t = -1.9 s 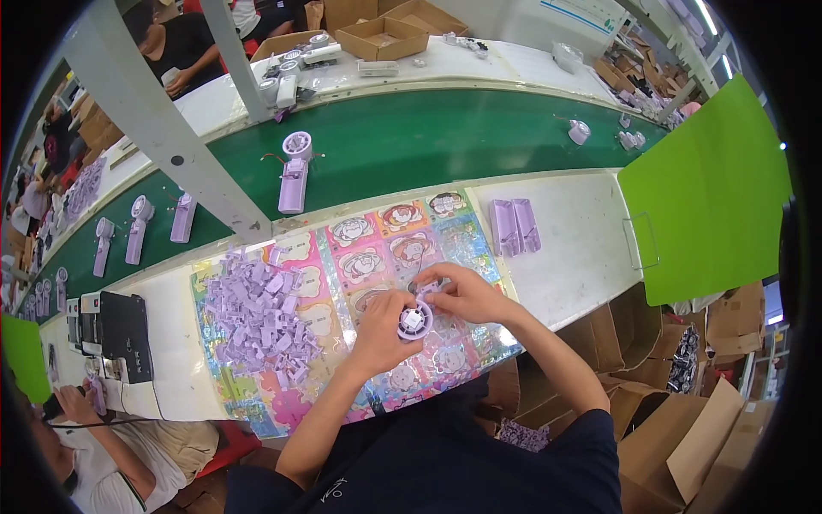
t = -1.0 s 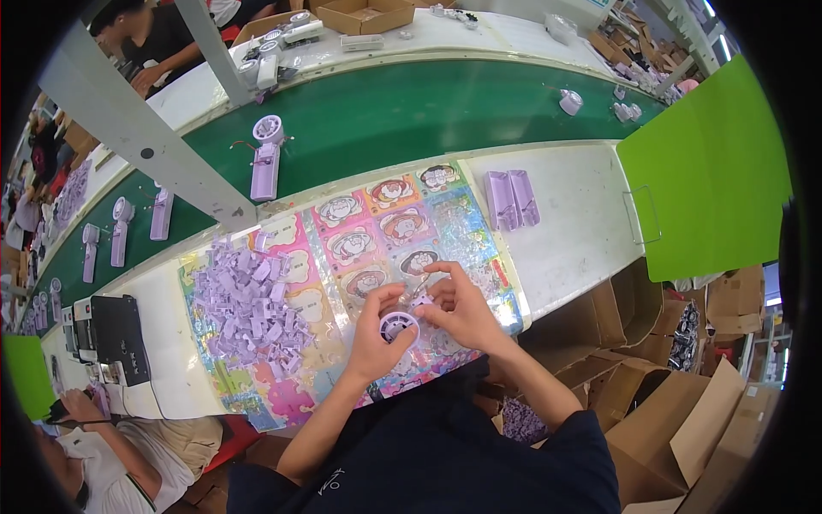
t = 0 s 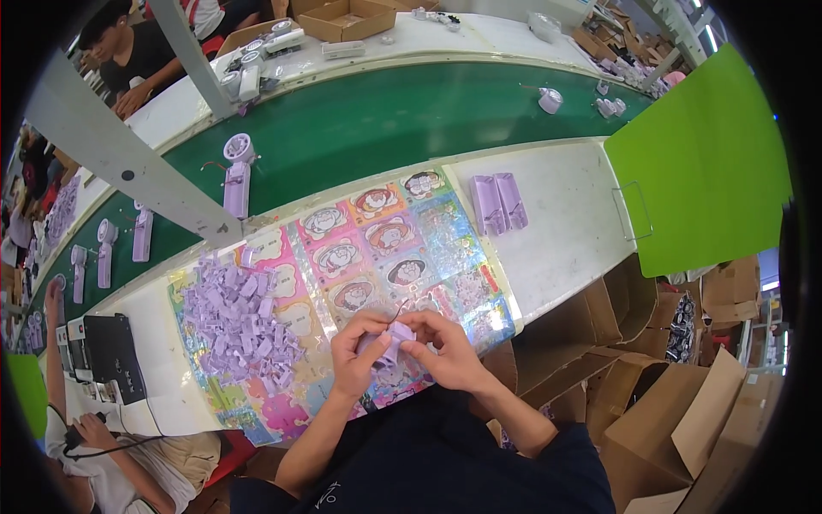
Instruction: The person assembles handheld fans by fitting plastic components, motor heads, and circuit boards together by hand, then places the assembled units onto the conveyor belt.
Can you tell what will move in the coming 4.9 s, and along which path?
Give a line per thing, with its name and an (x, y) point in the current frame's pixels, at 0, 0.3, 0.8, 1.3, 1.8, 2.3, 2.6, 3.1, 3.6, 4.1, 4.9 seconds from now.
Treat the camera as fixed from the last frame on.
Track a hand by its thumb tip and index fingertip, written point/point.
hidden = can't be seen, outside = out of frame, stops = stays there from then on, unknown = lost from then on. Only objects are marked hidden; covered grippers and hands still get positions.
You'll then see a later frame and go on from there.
round lilac fan head with wires: (388, 350) (379, 337) (375, 353) (404, 320) (456, 287) (430, 310) (429, 313) (427, 278) (377, 130) (323, 118) (285, 125)
lilac fan handle shell: (488, 206) (488, 206) (379, 245) (359, 261) (372, 271) (378, 307) (376, 313) (381, 289) (348, 162) (315, 163) (271, 173)
small lilac hinge cover: (401, 333) (387, 316) (389, 331) (421, 290) (426, 280) (396, 312) (392, 315) (399, 283) (361, 150) (319, 140) (278, 149)
left hand: (387, 338)/(386, 330) (371, 321)/(374, 315) (369, 330)/(373, 318) (381, 340)/(368, 277) (369, 290)/(377, 243) (382, 323)/(385, 282) (389, 327)/(388, 290) (394, 293)/(391, 268) (357, 163)/(346, 159) (320, 147)/(311, 153) (389, 203)/(385, 191)
right hand: (404, 345)/(398, 318) (442, 272)/(449, 257) (400, 270)/(400, 256) (401, 350)/(414, 285) (454, 295)/(463, 254) (438, 320)/(425, 275) (439, 319)/(418, 280) (432, 298)/(419, 252) (427, 279)/(438, 246) (428, 271)/(432, 254) (387, 273)/(381, 264)

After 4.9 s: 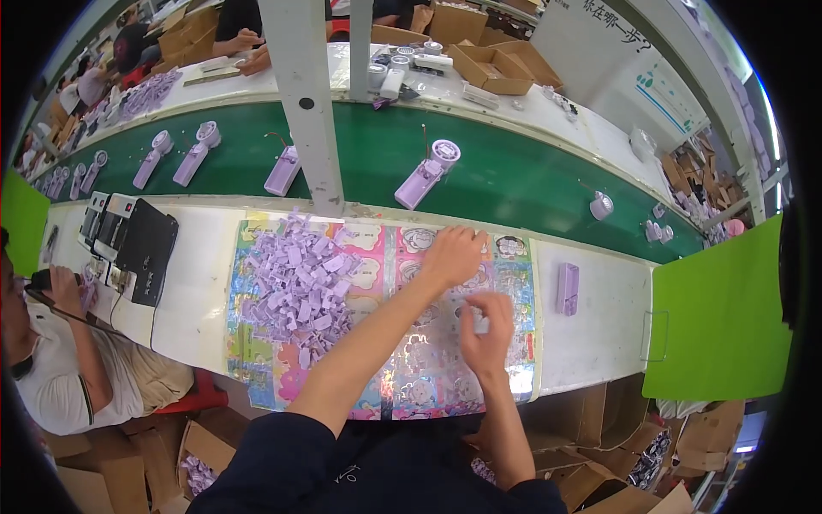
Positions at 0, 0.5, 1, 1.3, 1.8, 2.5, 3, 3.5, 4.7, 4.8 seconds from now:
round lilac fan head with wires: (601, 206) (601, 206) (601, 206) (600, 201) (570, 203) (478, 291) (474, 315) (469, 335) (460, 336) (459, 337)
lilac fan handle shell: (566, 289) (566, 289) (566, 289) (566, 289) (566, 289) (566, 289) (566, 289) (566, 289) (531, 282) (517, 281)
small lilac hinge cover: hidden hidden (576, 211) (572, 221) (564, 241) (547, 280) (477, 301) (476, 331) (468, 339) (467, 340)
left hand: (475, 250)/(476, 239) (471, 250)/(474, 241) (472, 252)/(472, 245) (467, 252)/(466, 247) (468, 252)/(466, 245) (464, 301)/(468, 269) (459, 321)/(466, 292) (458, 329)/(461, 319) (460, 336)/(462, 329) (458, 335)/(460, 328)
right hand: (460, 308)/(461, 298) (369, 274)/(369, 261) (576, 212)/(580, 203) (594, 208)/(608, 202) (552, 209)/(567, 202) (530, 282)/(535, 267) (471, 305)/(469, 286) (464, 340)/(468, 322) (525, 305)/(551, 287) (513, 309)/(538, 287)

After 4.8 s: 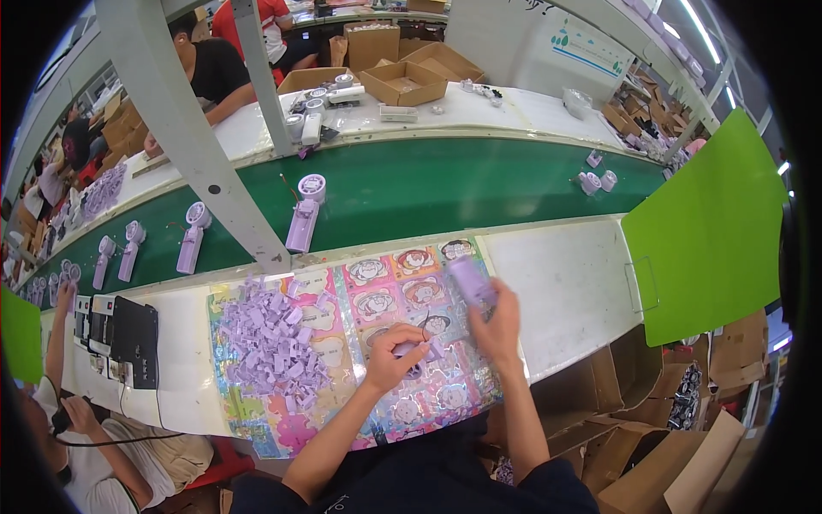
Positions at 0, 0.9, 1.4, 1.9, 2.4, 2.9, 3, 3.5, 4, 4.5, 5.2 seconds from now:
round lilac fan head with wires: (414, 353) (504, 336) (475, 345) (470, 344) (437, 208) (405, 171) (395, 170) (367, 171) stops
lilac fan handle shell: (471, 281) (440, 322) (426, 342) (428, 339) (407, 231) (401, 207) (397, 209) (344, 216) stops
small lilac hinge cover: (432, 352) (492, 328) (446, 343) (444, 340) (419, 225) (402, 189) (395, 188) (366, 191) stops
left hand: (426, 349)/(427, 342) (427, 326)/(450, 295) (423, 360)/(434, 326) (441, 351)/(438, 328) (420, 232)/(407, 229) (404, 192)/(392, 199) (400, 190)/(387, 197) (431, 266)/(430, 258) (435, 295)/(437, 283) (405, 320)/(406, 307) (325, 486)/(326, 483)
right hand: (477, 308)/(495, 280) (481, 351)/(509, 318) (463, 358)/(479, 321) (466, 356)/(476, 316) (471, 327)/(481, 310) (472, 325)/(478, 314) (469, 323)/(475, 313) (468, 323)/(473, 315) (469, 324)/(473, 317) (459, 329)/(462, 322) (459, 333)/(458, 322)

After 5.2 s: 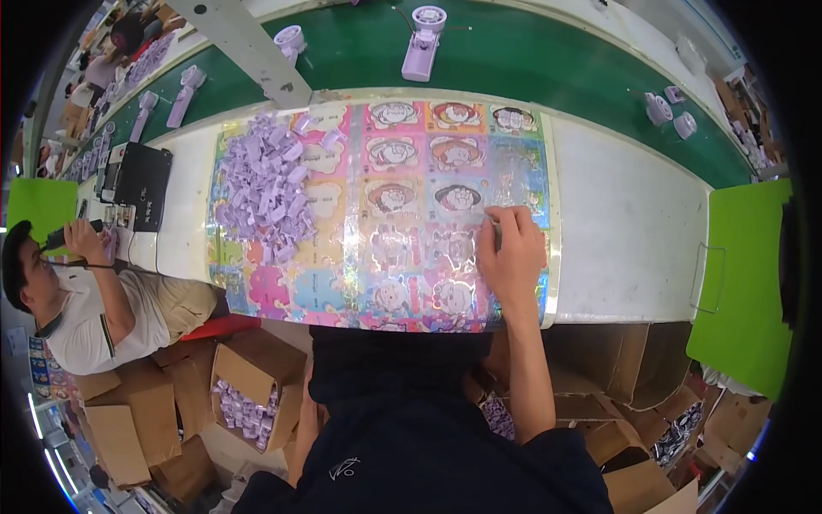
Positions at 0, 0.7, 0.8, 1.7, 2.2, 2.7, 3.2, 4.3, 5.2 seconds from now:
round lilac fan head with wires: (658, 111) (658, 111) (658, 111) (658, 111) (658, 111) (658, 111) (640, 105) (322, 201) (339, 265)
small lilac hinge cover: hidden hidden hidden hidden hidden (611, 145) hidden (434, 231) (410, 232)
left hand: (306, 359)/(310, 355) (326, 336)/(324, 333) (339, 340)/(338, 339) (359, 275)/(358, 267) (352, 271)/(354, 264) (351, 266)/(354, 259) (356, 265)/(352, 262) (399, 253)/(365, 199) (392, 286)/(388, 254)
right hand: (492, 225)/(494, 211) (488, 228)/(494, 215) (492, 228)/(497, 216) (418, 191)/(422, 162) (368, 182)/(364, 164) (605, 138)/(617, 130) (631, 116)/(656, 109) (419, 237)/(420, 207) (407, 231)/(405, 211)

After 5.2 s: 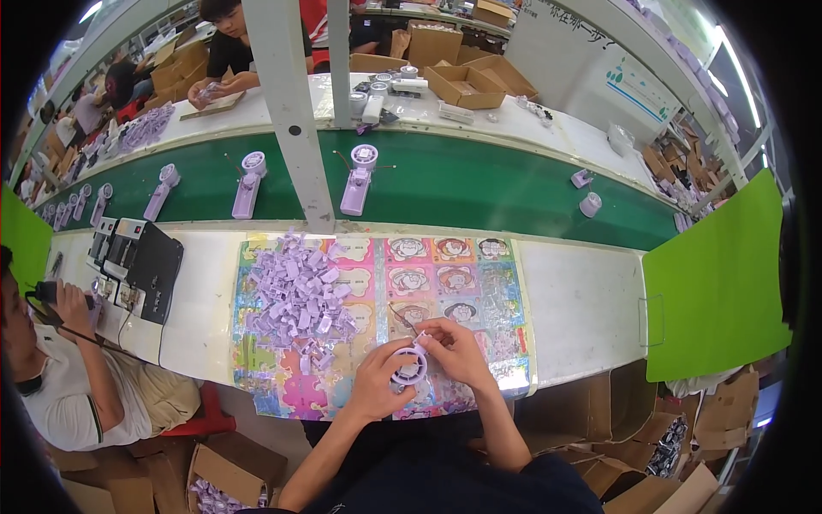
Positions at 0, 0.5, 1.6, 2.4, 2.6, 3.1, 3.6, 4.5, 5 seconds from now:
round lilac fan head with wires: (408, 365) (402, 364) (403, 365) (407, 339) (403, 333) (410, 320) (403, 325) (479, 352) (499, 332)
lilac fan handle shell: (582, 179) (582, 179) (582, 179) (582, 179) (582, 179) (565, 168) (461, 219) (436, 300) (447, 321)
small lilac hinge cover: (423, 339) (422, 348) (417, 349) (415, 322) (408, 315) (414, 311) (409, 313) (502, 347) (478, 327)
left hand: (411, 383)/(411, 357) (411, 366)/(404, 341) (398, 355)/(397, 356) (387, 337)/(387, 336) (378, 339)/(378, 339) (391, 348)/(388, 337) (389, 337)/(385, 331) (452, 358)/(458, 314) (431, 339)/(446, 299)
right hand: (421, 339)/(416, 324) (414, 353)/(412, 336) (409, 361)/(407, 346) (535, 235)/(542, 223) (544, 213)/(547, 204) (548, 193)/(554, 187) (457, 254)/(455, 243) (456, 371)/(479, 326) (480, 346)/(499, 313)

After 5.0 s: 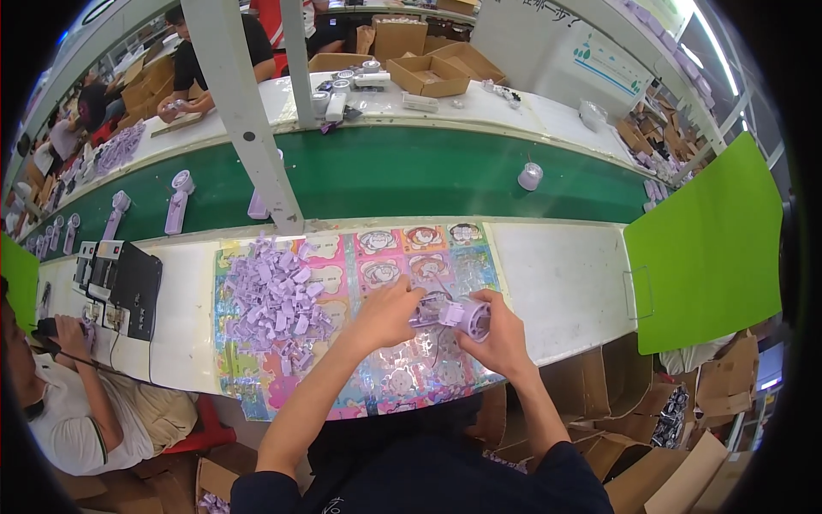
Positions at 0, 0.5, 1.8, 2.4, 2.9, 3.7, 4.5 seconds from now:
round lilac fan head with wires: (473, 317) (453, 327) (396, 152) (386, 145) stops
lilac fan handle shell: (423, 311) (405, 326) (383, 189) (371, 180) stops
small lilac hinge cover: (451, 314) (424, 325) (389, 168) (378, 164) stops
left hand: (410, 330)/(422, 289) (417, 344)/(418, 308) (378, 183)/(370, 187) (348, 228)/(347, 208) (303, 265)/(310, 259) (444, 291)/(448, 285) (404, 274)/(402, 265)
right hand: (460, 333)/(476, 298) (447, 344)/(442, 299) (463, 296)/(468, 285) (464, 293)/(469, 285) (463, 291)/(466, 282) (439, 312)/(453, 288) (484, 169)/(495, 161)

